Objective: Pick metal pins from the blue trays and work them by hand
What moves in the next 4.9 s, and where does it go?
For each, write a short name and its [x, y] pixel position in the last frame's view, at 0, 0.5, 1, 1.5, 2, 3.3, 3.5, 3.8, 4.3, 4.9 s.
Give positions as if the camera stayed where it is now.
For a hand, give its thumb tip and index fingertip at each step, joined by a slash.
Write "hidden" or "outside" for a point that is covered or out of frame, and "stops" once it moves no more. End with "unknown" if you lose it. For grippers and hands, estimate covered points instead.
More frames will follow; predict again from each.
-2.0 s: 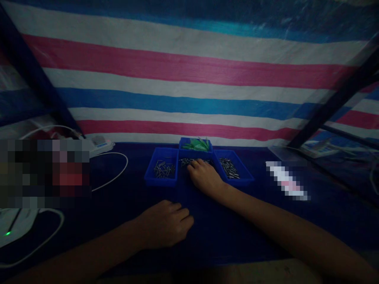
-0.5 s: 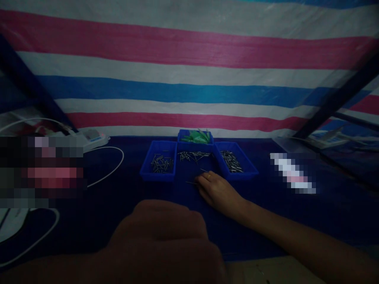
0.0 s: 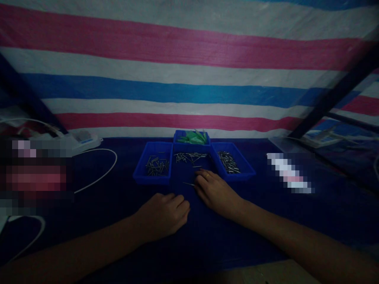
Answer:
thin metal pin: [189, 184] [188, 205] [190, 199] [189, 202] [189, 207] [192, 204] [193, 208] [187, 209] [191, 196] [192, 198]
left hand: [185, 209]/[181, 212] [178, 202]/[176, 207] [185, 204]/[179, 206] [187, 205]/[189, 200] [186, 212]/[190, 209] [187, 208]/[190, 206] [191, 212]/[194, 209] [185, 212]/[188, 209] [187, 203]/[184, 202] [185, 202]/[186, 201]
right hand: [197, 186]/[195, 184] [196, 207]/[194, 208] [198, 200]/[198, 202] [196, 204]/[196, 204] [195, 209]/[196, 210] [197, 210]/[199, 211] [195, 212]/[200, 214] [196, 215]/[198, 207] [201, 201]/[200, 199] [200, 200]/[199, 200]

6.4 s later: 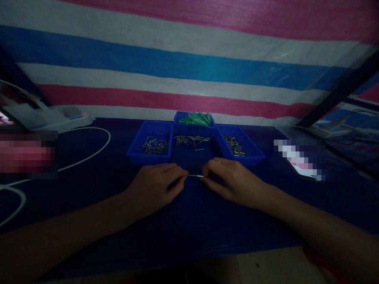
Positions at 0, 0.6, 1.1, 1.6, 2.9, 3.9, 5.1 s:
thin metal pin: [196, 176] [193, 175] [195, 175] [194, 171] [190, 166] hidden hidden
left hand: [183, 177]/[187, 177] [183, 178]/[181, 182] [184, 181]/[182, 182] [184, 177]/[184, 177] [181, 172]/[176, 175] [180, 180]/[178, 179] [180, 181]/[178, 179]
right hand: [206, 179]/[206, 179] [200, 180]/[202, 179] [201, 180]/[201, 178] [200, 179]/[198, 174] [205, 179]/[196, 170] [221, 148]/[218, 140] [193, 172]/[190, 157]

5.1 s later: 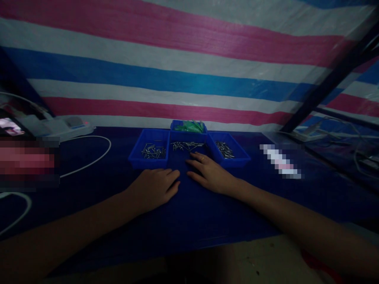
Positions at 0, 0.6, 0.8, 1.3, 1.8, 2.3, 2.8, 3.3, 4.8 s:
thin metal pin: [191, 158] [192, 163] [187, 169] [170, 167] [171, 168] [169, 168] [171, 168] [175, 168] [189, 181]
left hand: [177, 183]/[175, 182] [176, 181]/[175, 182] [175, 182]/[172, 185] [172, 181]/[171, 182] [175, 181]/[174, 172] [174, 183]/[170, 181] [174, 183]/[172, 179] [174, 184]/[178, 174] [184, 182]/[186, 185]
right hand: [189, 175]/[186, 161] [197, 169]/[189, 162] [196, 171]/[190, 168] [194, 178]/[185, 174] [194, 180]/[187, 176] [195, 181]/[188, 177] [195, 181]/[187, 176] [195, 181]/[187, 176] [195, 188]/[195, 189]

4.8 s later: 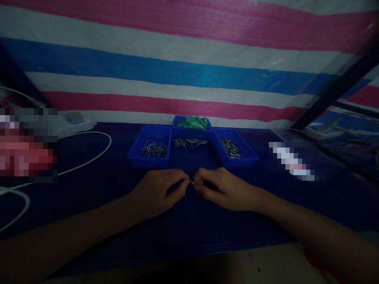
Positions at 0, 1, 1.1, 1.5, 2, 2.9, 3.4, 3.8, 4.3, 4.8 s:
thin metal pin: [192, 182] [191, 178] [191, 178] [192, 187] [192, 182] [190, 184] [165, 147] hidden hidden hidden
thin metal pin: hidden hidden hidden hidden hidden hidden hidden hidden [196, 157] [185, 157]
left hand: [186, 183]/[188, 186] [184, 184]/[186, 182] [183, 183]/[186, 181] [189, 191]/[192, 186] [186, 187]/[187, 187] [184, 186]/[186, 184] [161, 155]/[153, 158] [158, 153]/[148, 157] [180, 194]/[175, 195] [179, 186]/[173, 190]
right hand: [198, 190]/[198, 191] [198, 183]/[196, 182] [198, 182]/[196, 182] [196, 188]/[196, 190] [201, 186]/[200, 188] [200, 187]/[202, 190] [197, 194]/[193, 187] [186, 177]/[187, 157] [194, 177]/[193, 169] [191, 177]/[187, 164]

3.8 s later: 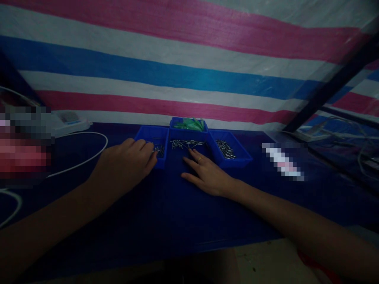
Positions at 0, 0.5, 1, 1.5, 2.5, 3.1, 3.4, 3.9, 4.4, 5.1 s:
thin metal pin: hidden [192, 157] [181, 157] [183, 183] [185, 181] [184, 184] [186, 182] [188, 183] [190, 189] [187, 178]
left hand: [154, 154]/[144, 157] [176, 193]/[171, 194] [175, 186]/[169, 189] [176, 185]/[175, 185] [179, 183]/[179, 184] [180, 182]/[181, 188] [181, 182]/[185, 188] [184, 189]/[186, 189] [186, 192]/[192, 190] [179, 183]/[181, 183]
right hand: [182, 177]/[184, 157] [190, 177]/[188, 170] [187, 177]/[183, 164] [193, 198]/[186, 193] [191, 186]/[194, 192] [188, 189]/[190, 196] [192, 185]/[192, 192] [195, 183]/[193, 189] [190, 191]/[192, 197] [195, 180]/[197, 184]

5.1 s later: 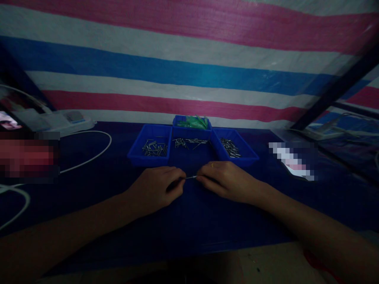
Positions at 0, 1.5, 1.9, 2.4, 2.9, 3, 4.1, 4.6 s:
thin metal pin: [191, 177] [193, 182] [192, 177] [192, 178] [192, 184] [194, 187] [186, 177] [190, 177]
left hand: [183, 183]/[185, 182] [186, 183]/[189, 183] [185, 180]/[188, 178] [184, 179]/[188, 178] [185, 187]/[185, 189] [187, 192]/[184, 194] [194, 191]/[192, 193] [186, 174]/[187, 187]
right hand: [199, 180]/[201, 183] [198, 185]/[196, 185] [199, 182]/[197, 182] [200, 181]/[198, 183] [200, 188]/[196, 187] [198, 194]/[195, 190] [201, 190]/[188, 186] [206, 182]/[195, 184]

